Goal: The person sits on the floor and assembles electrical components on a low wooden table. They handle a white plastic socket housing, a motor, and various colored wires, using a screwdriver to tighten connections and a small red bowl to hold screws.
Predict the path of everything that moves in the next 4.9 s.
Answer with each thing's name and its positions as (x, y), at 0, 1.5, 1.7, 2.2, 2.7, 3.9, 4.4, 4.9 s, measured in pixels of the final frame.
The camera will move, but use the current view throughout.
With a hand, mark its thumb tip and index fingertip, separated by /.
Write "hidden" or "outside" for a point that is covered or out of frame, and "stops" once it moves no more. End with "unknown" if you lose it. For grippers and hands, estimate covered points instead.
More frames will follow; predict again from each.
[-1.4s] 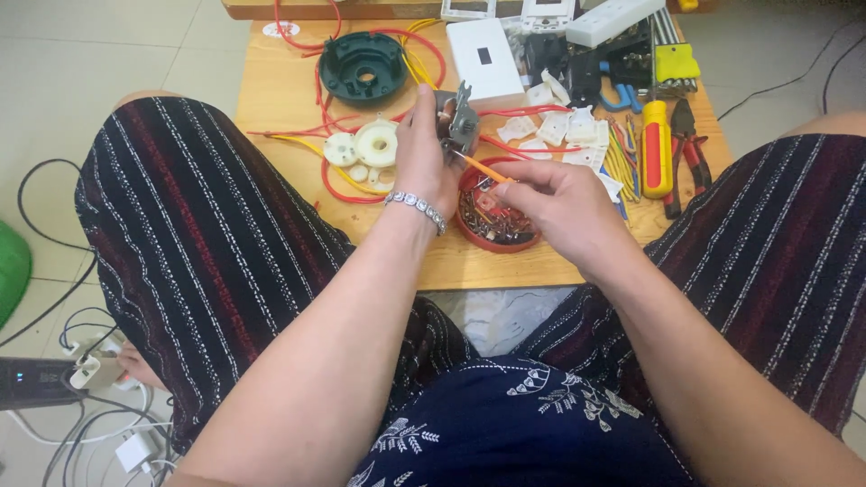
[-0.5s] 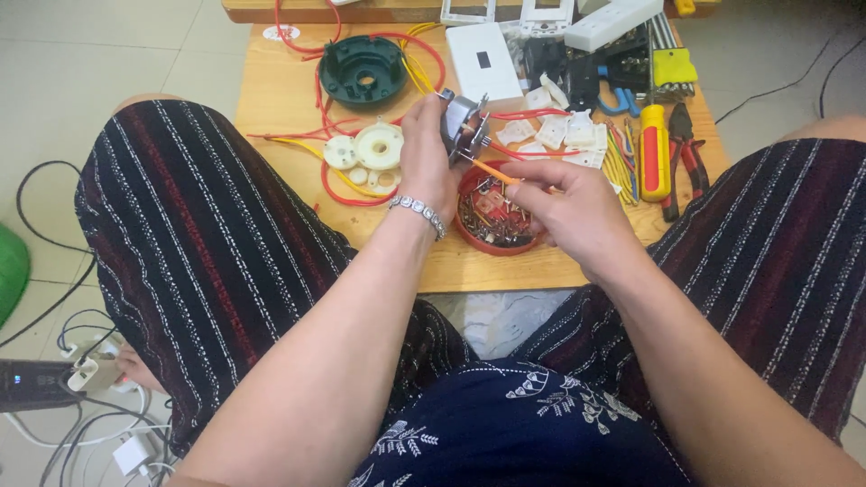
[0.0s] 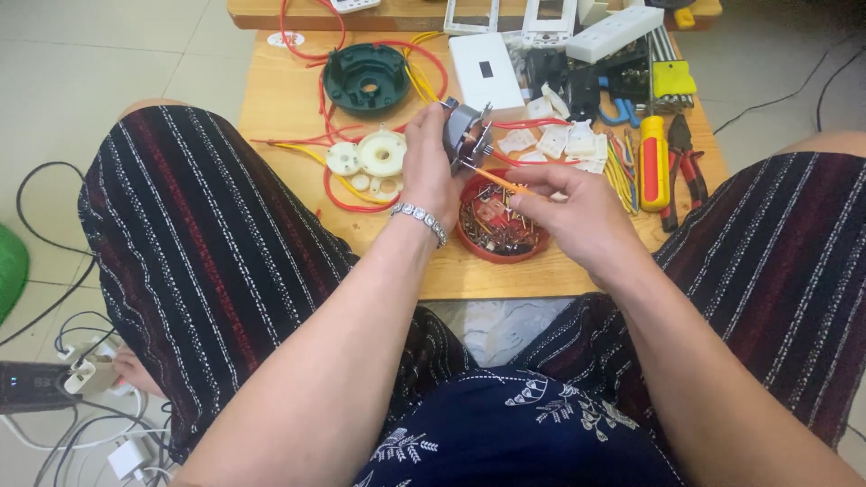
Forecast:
orange screwdriver: (506, 184) (512, 184) (525, 193) (550, 211) (556, 209) (538, 180) (543, 176) (561, 184)
grey motor stator with copper windings: (460, 133) (468, 131) (471, 130) (475, 127) (522, 139) (434, 112) (439, 116) (512, 137)
motor rotor with metal mounting bracket: (476, 138) (484, 137) (489, 138) (494, 134) (541, 148) (457, 109) (464, 111) (528, 149)
small metal motor end bracket: (448, 107) (456, 105) (461, 106) (455, 108) (497, 119) hidden hidden (485, 119)
left hand: (436, 97)/(435, 103) (451, 96)/(444, 98) (455, 96)/(446, 99) (455, 105)/(449, 97) (513, 122)/(499, 99) (402, 83)/(418, 97) (410, 96)/(430, 97) (498, 117)/(492, 100)
right hand: (511, 205)/(510, 175) (516, 205)/(517, 191) (521, 215)/(519, 192) (525, 188)/(515, 187) (530, 174)/(523, 176) (518, 191)/(514, 194) (530, 187)/(525, 182) (544, 137)/(523, 154)

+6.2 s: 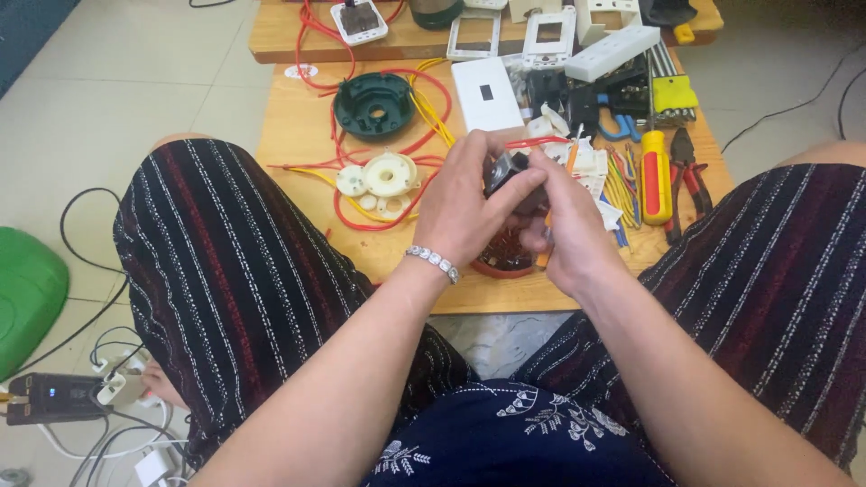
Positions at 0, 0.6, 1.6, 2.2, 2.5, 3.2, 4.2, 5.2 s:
small metal motor end bracket: (503, 168) (498, 172) (502, 172) (500, 173) (499, 173) (494, 171) stops
left hand: (546, 178)/(505, 159) (524, 164)/(499, 164) (530, 167)/(501, 162) (530, 168)/(502, 165) (536, 171)/(501, 163) (532, 167)/(497, 162) (527, 160)/(493, 172) (531, 158)/(498, 168)
right hand: (539, 144)/(520, 180) (527, 153)/(519, 182) (525, 162)/(522, 183) (523, 159)/(519, 185) (525, 162)/(519, 186) (527, 160)/(516, 186) (524, 155)/(508, 188) (527, 151)/(511, 185)

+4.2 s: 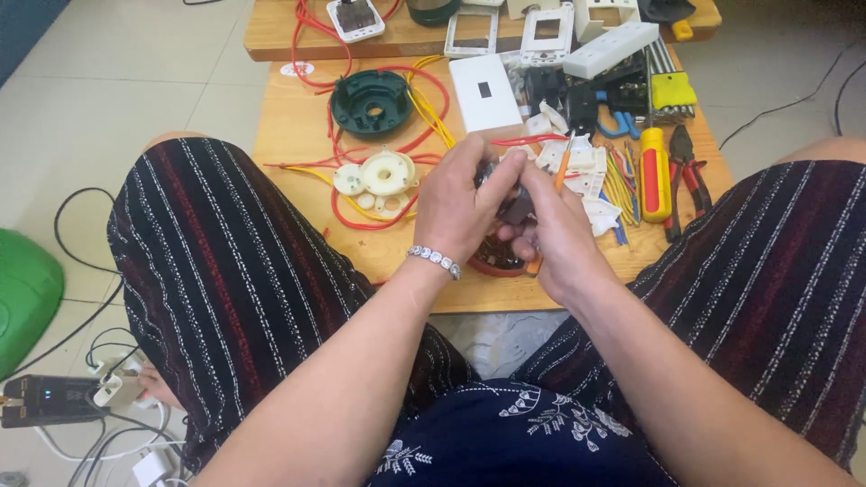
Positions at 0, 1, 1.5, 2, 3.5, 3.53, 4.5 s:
orange screwdriver: (555, 193) (557, 196) (559, 197) (575, 193) (573, 199) (571, 202) (579, 191)
grey motor stator with copper windings: (513, 198) (518, 200) (520, 198) (531, 187) stops
small metal motor end bracket: (486, 172) (488, 172) (484, 168) (415, 150) (425, 168) stops
left hand: (527, 160)/(493, 173) (530, 158)/(497, 169) (525, 160)/(493, 165) (391, 89)/(409, 127) (568, 206)/(537, 135) (565, 210)/(537, 139) (557, 211)/(547, 143)
right hand: (523, 156)/(508, 188) (526, 151)/(511, 186) (527, 151)/(512, 184) (553, 153)/(530, 177) (577, 144)/(539, 171) (577, 144)/(538, 171) (560, 140)/(535, 175)

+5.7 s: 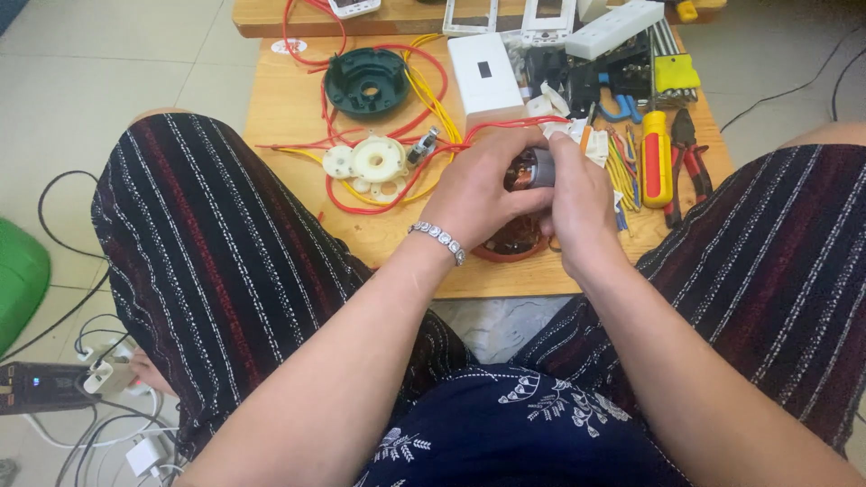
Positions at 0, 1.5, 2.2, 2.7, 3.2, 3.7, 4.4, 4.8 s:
orange screwdriver: (578, 168) (585, 189) (584, 184) (592, 187) (596, 188) (594, 184) (585, 186) (594, 168)
grey motor stator with copper windings: (533, 170) (375, 100) (405, 91) (404, 103) (404, 111) (403, 111) (401, 121) (401, 121)
motor rotor with metal mounting bracket: hidden (551, 178) (544, 178) (554, 176) (557, 178) (556, 174) (545, 164) (517, 140)
left hand: (551, 203)/(544, 142) (414, 102)/(371, 74) (426, 117)/(402, 63) (423, 125)/(403, 76) (419, 133)/(407, 91) (416, 115)/(404, 73) (533, 171)/(521, 150) (504, 126)/(506, 141)
right hand: (558, 135)/(533, 161) (589, 139)/(558, 155) (585, 138)/(557, 159) (594, 136)/(562, 159) (597, 137)/(562, 159) (595, 134)/(555, 156) (597, 115)/(548, 152) (550, 133)/(545, 141)

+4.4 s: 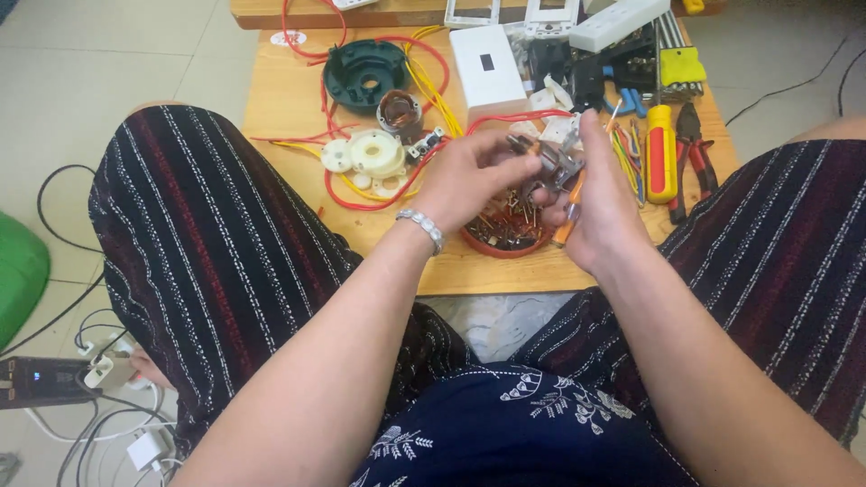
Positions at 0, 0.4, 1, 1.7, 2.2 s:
orange screwdriver: (585, 179) (594, 160) (586, 163) stops
motor rotor with metal mounting bracket: (544, 157) (516, 133) (440, 93) (416, 174) (413, 169)
left hand: (532, 163)/(521, 142) (503, 118)/(506, 133) (453, 89)/(438, 87) (409, 166)/(399, 152) (405, 115)/(381, 109)
right hand: (598, 106)/(548, 145) (549, 125)/(545, 133) (543, 131)/(531, 144) (542, 136)/(531, 146) (544, 141)/(526, 148)

